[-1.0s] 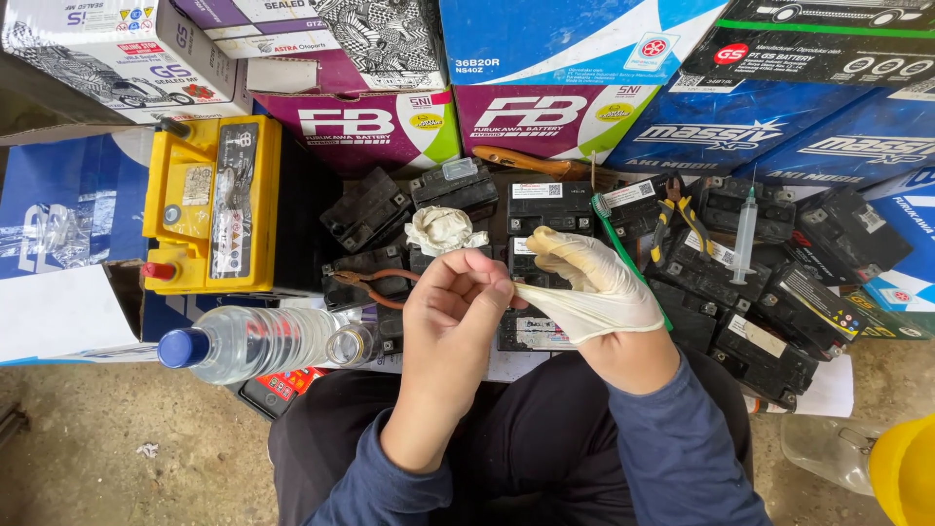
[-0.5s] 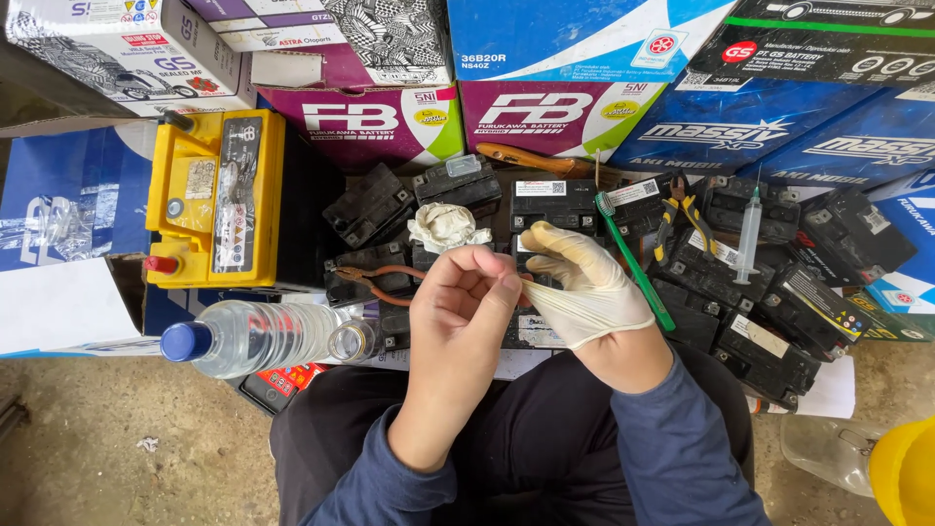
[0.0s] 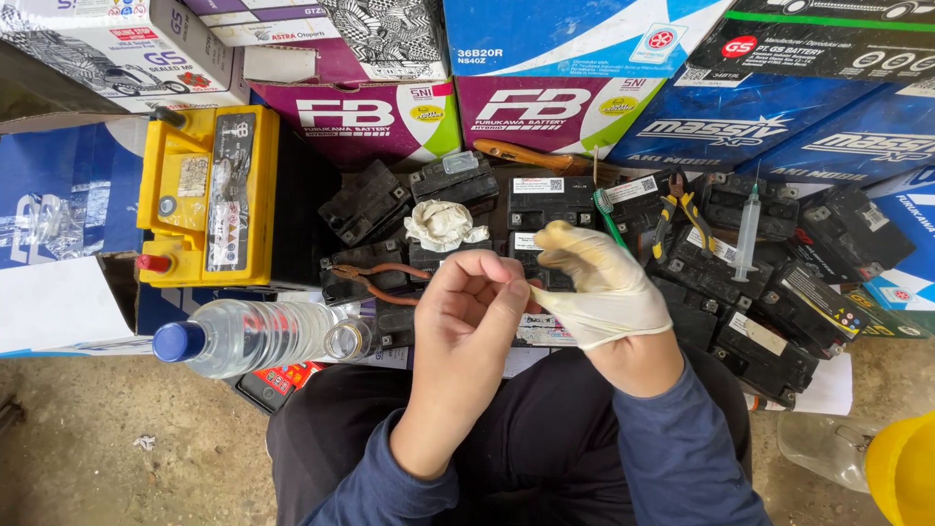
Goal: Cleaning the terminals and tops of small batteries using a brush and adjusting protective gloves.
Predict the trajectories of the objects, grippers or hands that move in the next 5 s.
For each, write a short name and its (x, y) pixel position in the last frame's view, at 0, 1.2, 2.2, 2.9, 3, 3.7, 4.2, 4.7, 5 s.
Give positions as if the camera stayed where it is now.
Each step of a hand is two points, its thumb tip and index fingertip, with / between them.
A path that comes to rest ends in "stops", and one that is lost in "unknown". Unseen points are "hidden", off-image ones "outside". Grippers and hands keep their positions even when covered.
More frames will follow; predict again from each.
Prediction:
cream latex glove: (602, 289) (580, 297) (623, 282) (600, 283) (593, 286) (585, 287) (590, 289) (589, 298) (588, 311)
left hand: (520, 283)/(509, 278) (537, 315)/(543, 319) (509, 274)/(504, 254) (543, 300)/(551, 293) (544, 302)/(554, 299) (558, 309)/(562, 297) (517, 248)/(528, 243) (515, 269)/(524, 268) (535, 302)/(547, 290)
right hand: (546, 302)/(555, 232) (546, 303)/(519, 243) (655, 261)/(604, 198) (598, 282)/(590, 198) (592, 288)/(578, 203) (562, 278)/(586, 202) (591, 282)/(568, 216) (612, 293)/(594, 224) (620, 285)/(597, 222)

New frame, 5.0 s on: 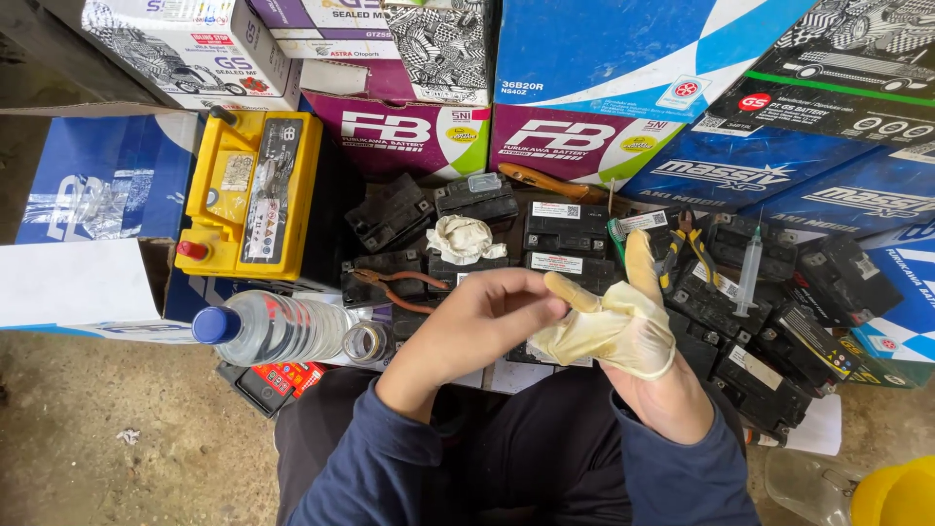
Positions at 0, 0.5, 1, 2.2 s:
cream latex glove: (614, 324) (613, 332) (608, 336) (571, 303)
left hand: (566, 311)/(575, 302) (584, 330)/(587, 315) (589, 342)/(578, 327) (515, 244)/(521, 246)
right hand: (649, 300)/(623, 244) (639, 258)/(541, 294) (627, 268)/(539, 292) (605, 316)/(577, 289)

